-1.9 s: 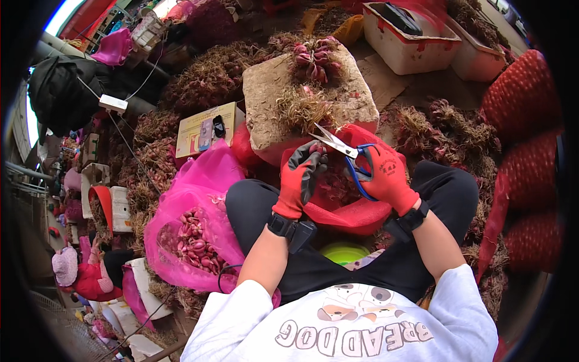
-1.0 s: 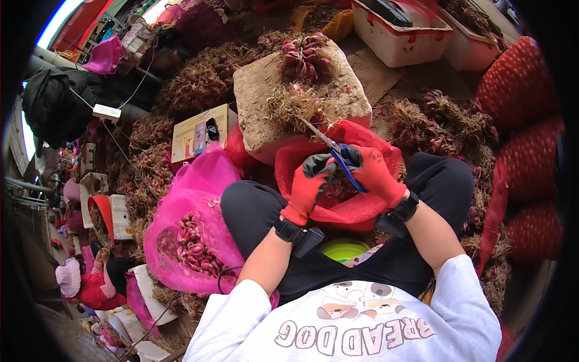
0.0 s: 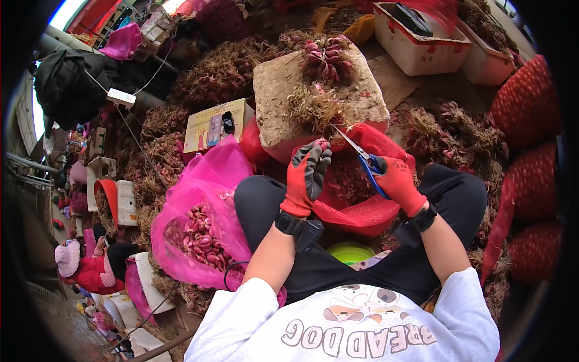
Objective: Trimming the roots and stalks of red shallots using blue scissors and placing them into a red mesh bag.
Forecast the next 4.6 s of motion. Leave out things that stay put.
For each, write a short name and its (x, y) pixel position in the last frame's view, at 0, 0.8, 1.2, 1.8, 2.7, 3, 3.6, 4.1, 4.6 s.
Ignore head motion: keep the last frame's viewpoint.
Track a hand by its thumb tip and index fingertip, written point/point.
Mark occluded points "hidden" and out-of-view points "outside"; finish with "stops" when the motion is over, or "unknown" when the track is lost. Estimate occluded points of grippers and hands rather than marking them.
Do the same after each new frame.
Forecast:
blue-handled scissors: (365, 157) (362, 160) (359, 164) (360, 163) (368, 147) (375, 141) (389, 111) (395, 110) (353, 106)
single red shallot: (323, 143) (324, 143) (323, 145) (316, 145) (299, 147) hidden hidden hidden hidden
shallot bunch with tangled dry stalks: (314, 107) (314, 107) (314, 107) (314, 107) (314, 107) (314, 107) (314, 107) (313, 116) (318, 89)
left hand: (313, 148)/(316, 140) (315, 148)/(320, 140) (317, 154)/(322, 142) (312, 148)/(316, 143) (290, 154)/(294, 146) (185, 250)/(181, 241) (279, 100)/(273, 90) (309, 93)/(295, 89) (295, 102)/(292, 88)
right hand: (363, 176)/(368, 164) (359, 179)/(365, 164) (357, 182)/(365, 168) (366, 182)/(373, 162) (366, 164)/(367, 160) (374, 159)/(384, 148) (398, 123)/(404, 114) (404, 122)/(411, 117) (362, 117)/(369, 118)

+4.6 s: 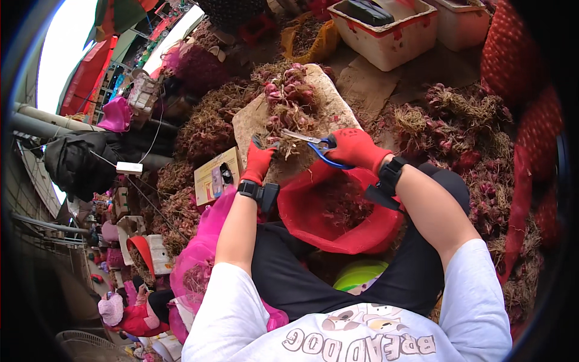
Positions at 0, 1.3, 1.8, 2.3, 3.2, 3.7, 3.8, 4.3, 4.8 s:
blue-handled scissors: (317, 141) (300, 157) (293, 158) (291, 155) (308, 166) (320, 158) (327, 153) (317, 165) (312, 172)
shallot bunch with tangled dry stalks: (289, 127) (292, 137) (288, 138) (288, 136) (285, 149) stops
small shallot cluster with roots: hidden hidden hidden (264, 158) (312, 193) (314, 186) stops
left hand: (272, 147)/(266, 133) (275, 158)/(269, 150) (259, 155)/(262, 151) (255, 151)/(262, 153) (299, 184)/(314, 185) (315, 191)/(316, 179) (312, 188)/(317, 180) (307, 184)/(311, 175) (321, 200)/(313, 181)
right hand: (326, 150)/(338, 145) (302, 156)/(305, 169) (296, 154)/(300, 171) (298, 164)/(298, 169) (311, 187)/(309, 187) (319, 174)/(314, 171) (323, 174)/(318, 169) (313, 191)/(315, 180) (316, 194)/(309, 178)

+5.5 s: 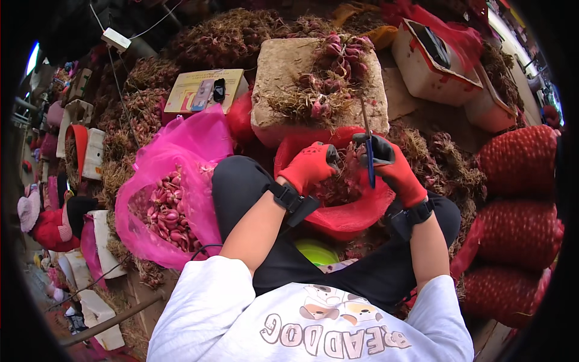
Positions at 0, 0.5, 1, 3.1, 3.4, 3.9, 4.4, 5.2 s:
blue-handled scissors: (368, 140) (369, 132) (356, 138) (383, 131) (365, 136) (381, 130) (376, 135) (367, 141)
left hand: (332, 167)/(332, 150) (344, 151)/(347, 151) (341, 156)/(344, 153) (347, 158)/(346, 152) (347, 156)/(345, 154) (355, 154)/(356, 140) (350, 160)/(351, 156) (348, 163)/(354, 154)
right hand: (360, 159)/(355, 141) (371, 148)/(360, 147) (351, 168)/(353, 145) (366, 148)/(368, 136) (362, 148)/(369, 139) (364, 149)/(366, 137) (363, 150)/(361, 147) (358, 159)/(354, 151)

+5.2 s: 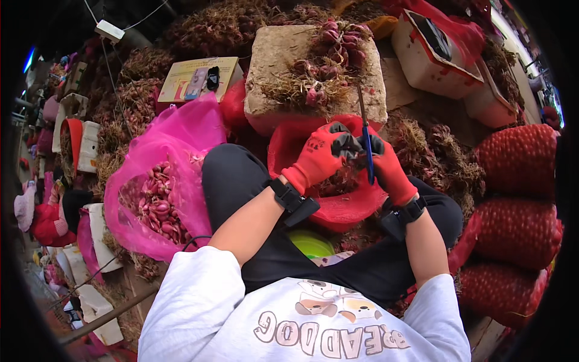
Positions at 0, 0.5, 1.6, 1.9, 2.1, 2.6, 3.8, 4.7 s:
blue-handled scissors: (365, 130) (372, 126) (374, 124) (368, 125) (375, 127) (370, 126) (377, 127) (390, 124)
small shallot cluster with roots: (353, 150) (352, 141) (346, 134) (349, 135) (351, 136) (349, 130) (352, 146) (365, 148)
left hand: (346, 153)/(352, 144) (346, 155)/(348, 133) (342, 143)/(345, 134) (344, 147)/(346, 135) (347, 146)/(349, 136) (343, 137)/(350, 121) (341, 147)/(342, 145) (348, 159)/(348, 155)
right hand: (356, 149)/(352, 140) (358, 142)/(358, 133) (360, 140)/(364, 125) (357, 141)/(362, 126) (362, 140)/(366, 131) (360, 142)/(357, 134) (365, 141)/(360, 139) (379, 138)/(369, 133)

